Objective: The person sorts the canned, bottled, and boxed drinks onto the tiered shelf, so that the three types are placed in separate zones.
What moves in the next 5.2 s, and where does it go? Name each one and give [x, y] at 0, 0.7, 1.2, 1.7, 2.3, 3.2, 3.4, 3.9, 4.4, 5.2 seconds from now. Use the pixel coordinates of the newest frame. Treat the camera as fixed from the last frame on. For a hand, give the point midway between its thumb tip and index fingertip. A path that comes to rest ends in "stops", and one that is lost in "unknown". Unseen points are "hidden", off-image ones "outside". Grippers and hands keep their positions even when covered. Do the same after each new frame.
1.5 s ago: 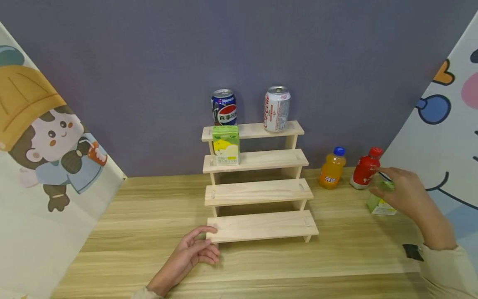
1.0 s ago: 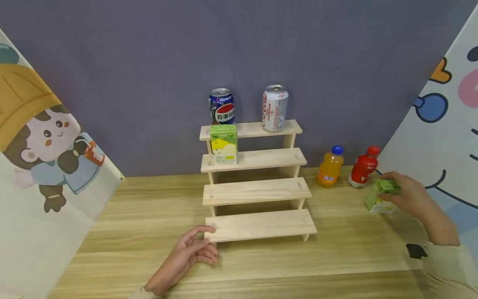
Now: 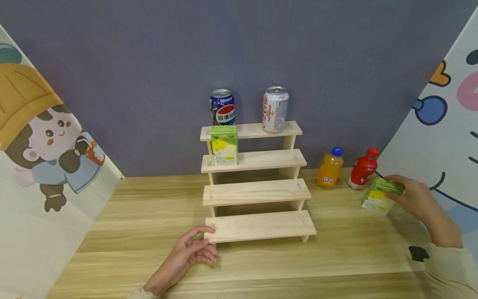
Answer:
green and yellow juice carton: [382, 196] [375, 189] [359, 186] [346, 168] [316, 145] [284, 143] stops
right hand: [390, 188] [382, 183] [365, 181] [354, 164] [326, 138] [289, 131] [286, 132] [283, 131] [287, 130] [316, 144]

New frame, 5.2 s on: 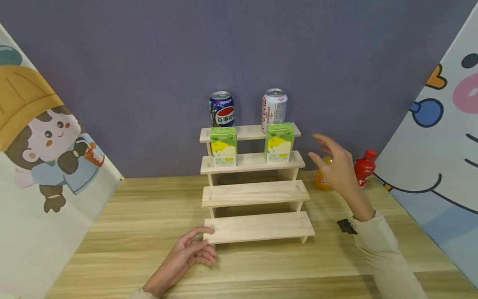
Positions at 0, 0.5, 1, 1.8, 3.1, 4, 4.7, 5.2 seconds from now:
orange soda bottle with blue cap: [326, 173] [326, 173] [326, 173] [324, 170] [325, 170] [323, 166] stops
right hand: [315, 145] [330, 151] [335, 156] [335, 159] [334, 160] [332, 154] stops

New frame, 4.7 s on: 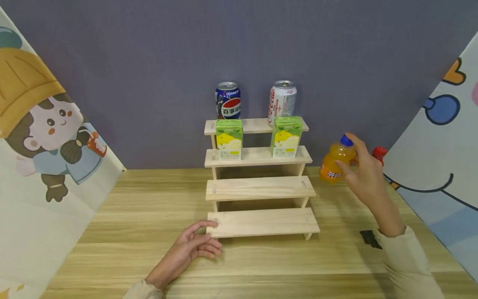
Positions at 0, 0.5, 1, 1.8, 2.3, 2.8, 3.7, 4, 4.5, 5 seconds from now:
orange soda bottle with blue cap: [337, 159] [335, 161] [313, 165] [259, 166] [238, 167] [231, 168] stops
right hand: [346, 149] [345, 150] [322, 153] [261, 155] [235, 155] [228, 157] [262, 166] [291, 157] [331, 144] [359, 137]

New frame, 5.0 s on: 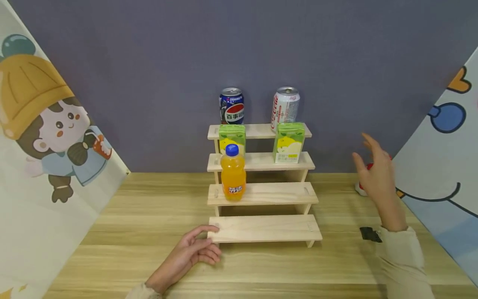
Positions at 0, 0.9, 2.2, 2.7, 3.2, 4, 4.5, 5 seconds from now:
red bottle with red cap: [365, 179] [365, 179] [372, 175] [369, 173] [366, 166] [354, 161] [351, 162] [335, 167]
right hand: [363, 143] [382, 153] [383, 164] [378, 163] [372, 155] [358, 149] [349, 151] [331, 155]

